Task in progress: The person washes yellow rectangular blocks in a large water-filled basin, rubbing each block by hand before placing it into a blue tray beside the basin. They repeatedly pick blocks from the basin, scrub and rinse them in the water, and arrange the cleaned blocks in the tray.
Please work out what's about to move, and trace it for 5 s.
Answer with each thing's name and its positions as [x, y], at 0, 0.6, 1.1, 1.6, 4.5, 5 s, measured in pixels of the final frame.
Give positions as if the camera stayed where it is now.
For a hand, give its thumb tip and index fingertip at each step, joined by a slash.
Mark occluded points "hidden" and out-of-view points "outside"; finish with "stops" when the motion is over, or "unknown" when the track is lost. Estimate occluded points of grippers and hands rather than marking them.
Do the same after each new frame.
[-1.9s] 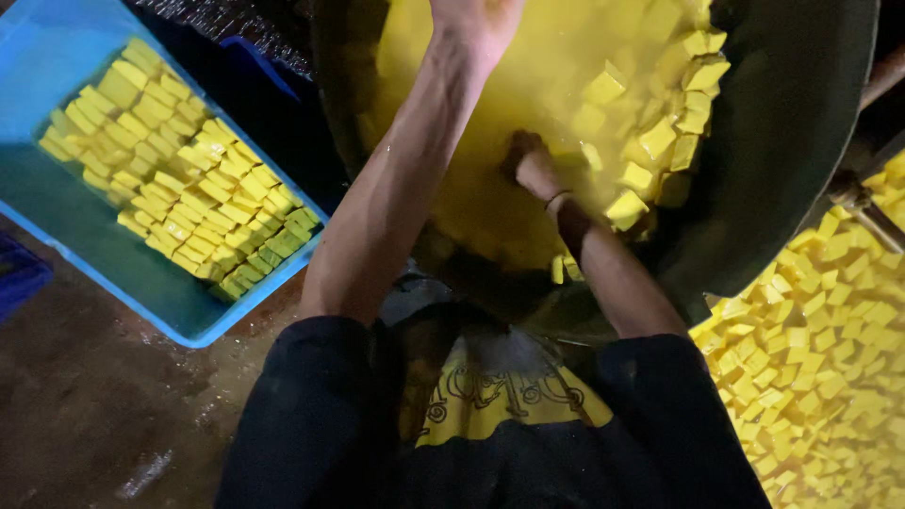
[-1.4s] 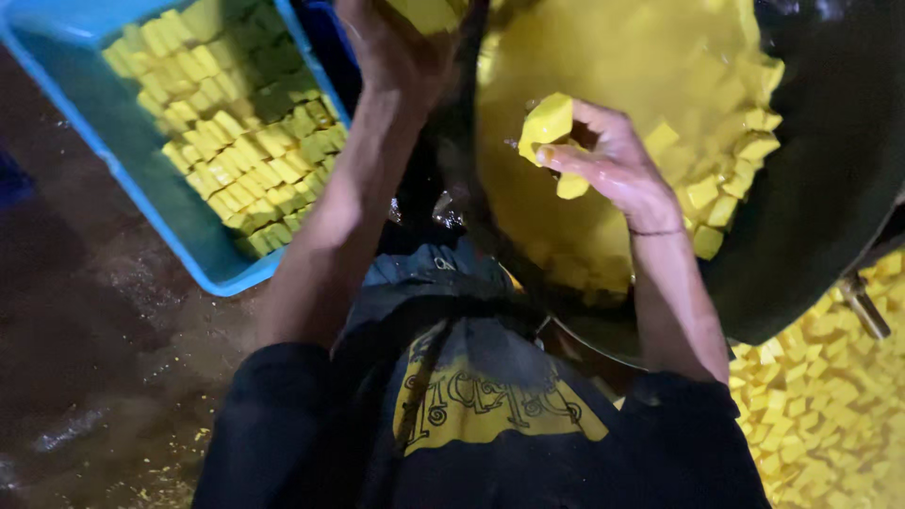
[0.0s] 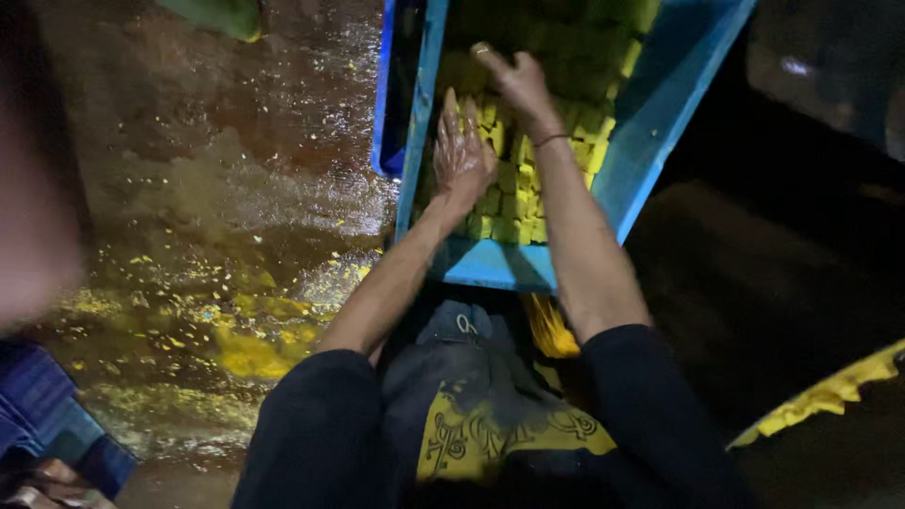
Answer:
stack of yellow blocks: hidden hidden hidden [714, 374] hidden [682, 237]
handful of yellow blocks: hidden hidden hidden hidden [799, 377] [741, 335]
left hand: [488, 136]/[468, 82] [734, 225]/[759, 173] [610, 328]/[617, 322] [616, 355]/[627, 347] unknown
right hand: [463, 40]/[499, 47] [740, 442]/[773, 400] [642, 359]/[641, 358] [721, 373]/[731, 359] [781, 380]/[793, 359] [725, 328]/[783, 290]

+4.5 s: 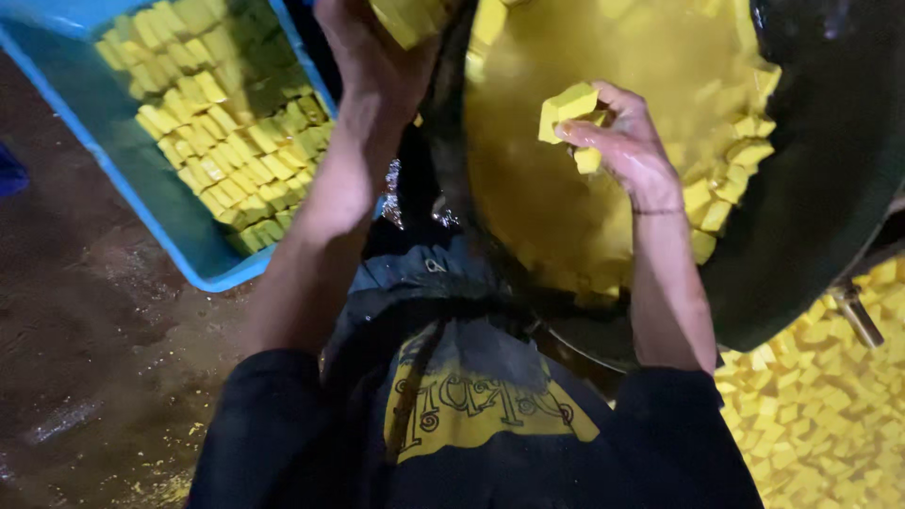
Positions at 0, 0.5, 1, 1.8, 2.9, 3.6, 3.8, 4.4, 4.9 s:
stack of yellow blocks: hidden [352, 86] [244, 43] hidden hidden hidden hidden hidden hidden
handful of yellow blocks: [573, 119] [312, 104] hidden hidden hidden hidden hidden hidden hidden
stack of yellow blocks: hidden hidden hidden hidden [658, 166] [661, 73] [681, 136] [639, 95] outside
right hand: [556, 134]/[557, 108] [292, 110]/[294, 41] [195, 32]/[212, 29] [328, 201]/[332, 157] [650, 144]/[657, 164] [665, 67]/[674, 62] [681, 131]/[691, 111] [660, 83]/[683, 67] [617, 47]/[621, 28]

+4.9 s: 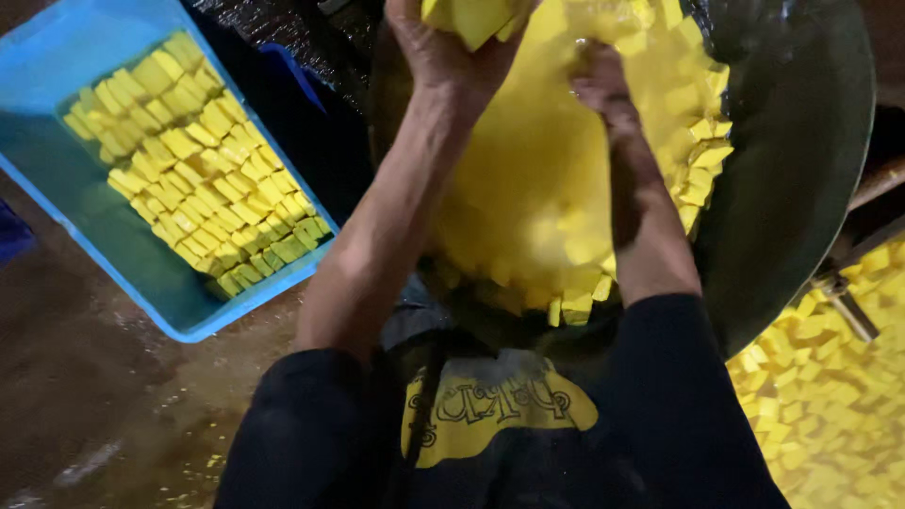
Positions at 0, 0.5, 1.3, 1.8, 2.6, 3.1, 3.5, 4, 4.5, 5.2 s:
stack of yellow blocks: [474, 17] [311, 76] hidden hidden hidden hidden hidden hidden hidden hidden
stack of yellow blocks: hidden hidden hidden hidden hidden hidden [553, 70] [594, 119] [530, 9] [397, 13]
left hand: outside [261, 71]/[297, 36] [154, 56]/[198, 90] [184, 68]/[179, 78] [513, 133]/[510, 131] [535, 57]/[546, 21] [575, 76]/[574, 42] [586, 67]/[615, 73] outside outside
right hand: [556, 58]/[558, 37] [352, 160]/[356, 116] [190, 96]/[204, 54] [186, 192]/[210, 149] [534, 212]/[545, 203] [596, 81]/[608, 81] [609, 86]/[613, 61] [598, 109]/[615, 89] [594, 32]/[600, 5] [496, 79]/[503, 62]

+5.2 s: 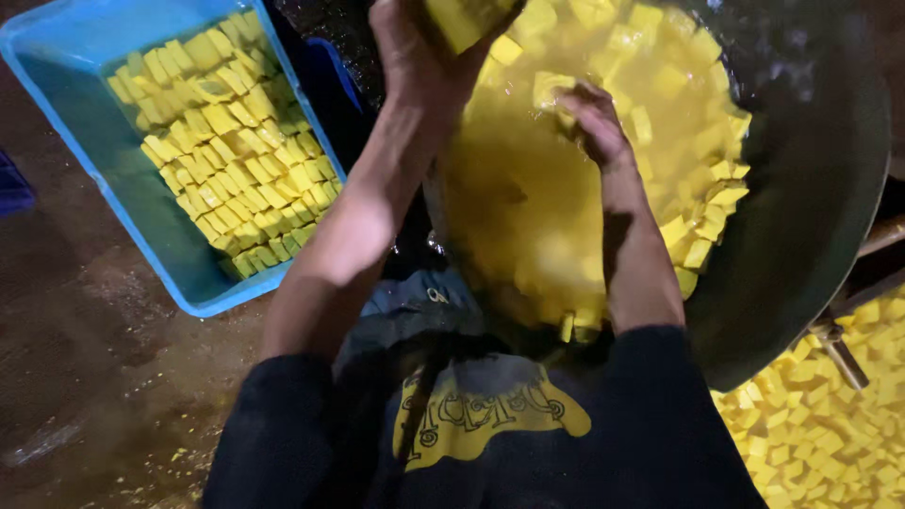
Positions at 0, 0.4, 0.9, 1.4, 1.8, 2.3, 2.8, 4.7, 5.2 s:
stack of yellow blocks: [467, 20] [387, 60] [251, 122] hidden hidden hidden hidden hidden hidden
handful of yellow blocks: [556, 93] [377, 104] hidden hidden hidden hidden hidden hidden hidden
left hand: outside [351, 48]/[383, 30] [220, 85]/[272, 74] [233, 160]/[188, 135] [214, 122]/[160, 105] [543, 251]/[572, 203] [492, 267]/[513, 231] unknown
right hand: [537, 97]/[545, 81] [379, 110]/[389, 82] [178, 107]/[197, 97] [175, 111]/[173, 72] [210, 125]/[206, 96] [554, 260]/[566, 235] [569, 256]/[567, 238] [575, 205]/[589, 190] [561, 182]/[558, 181]

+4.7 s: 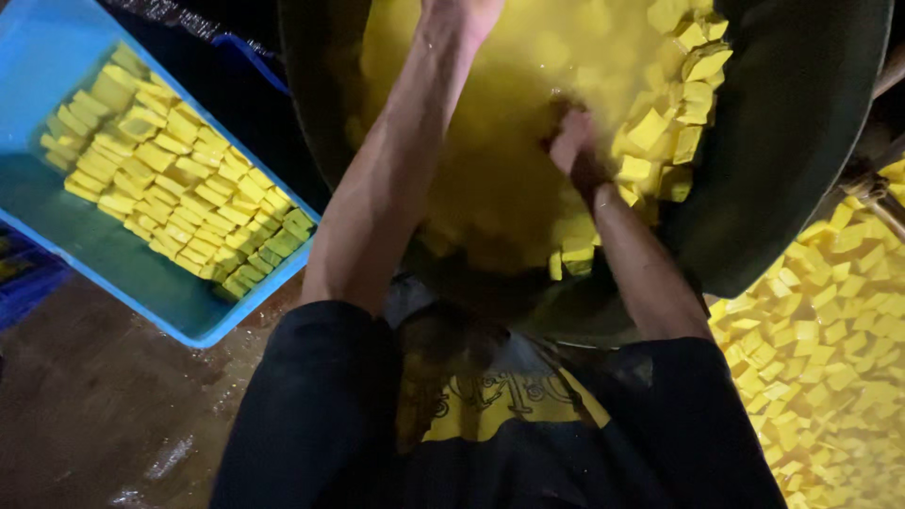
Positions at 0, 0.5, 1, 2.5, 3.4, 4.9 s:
right hand: [546, 114]/[558, 91] [514, 94]/[513, 93] [491, 109]/[487, 88] unknown

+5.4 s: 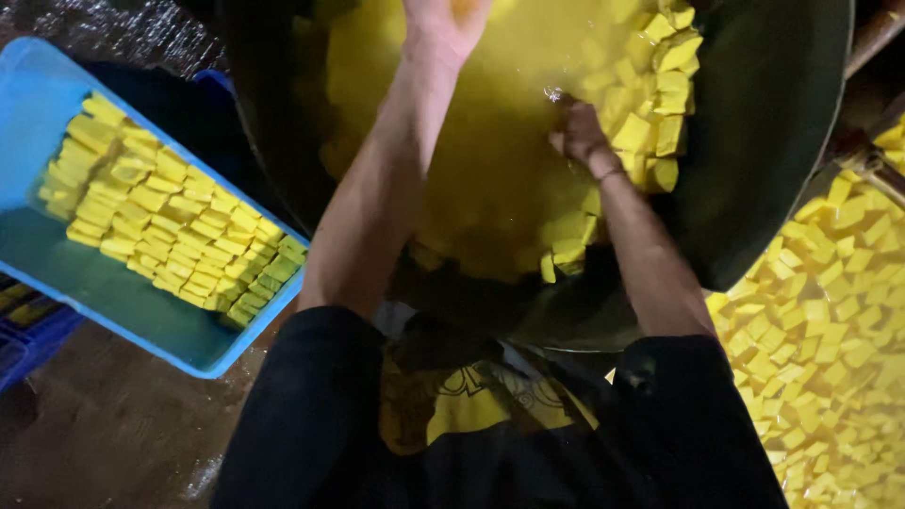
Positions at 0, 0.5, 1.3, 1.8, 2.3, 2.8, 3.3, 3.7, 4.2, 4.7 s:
stack of yellow blocks: [466, 29] outside [237, 131] [167, 186] [120, 192] [80, 197] [45, 201] stops
right hand: [549, 131]/[554, 130] [460, 58]/[465, 47] [232, 168]/[221, 128] [106, 225]/[104, 181] unknown

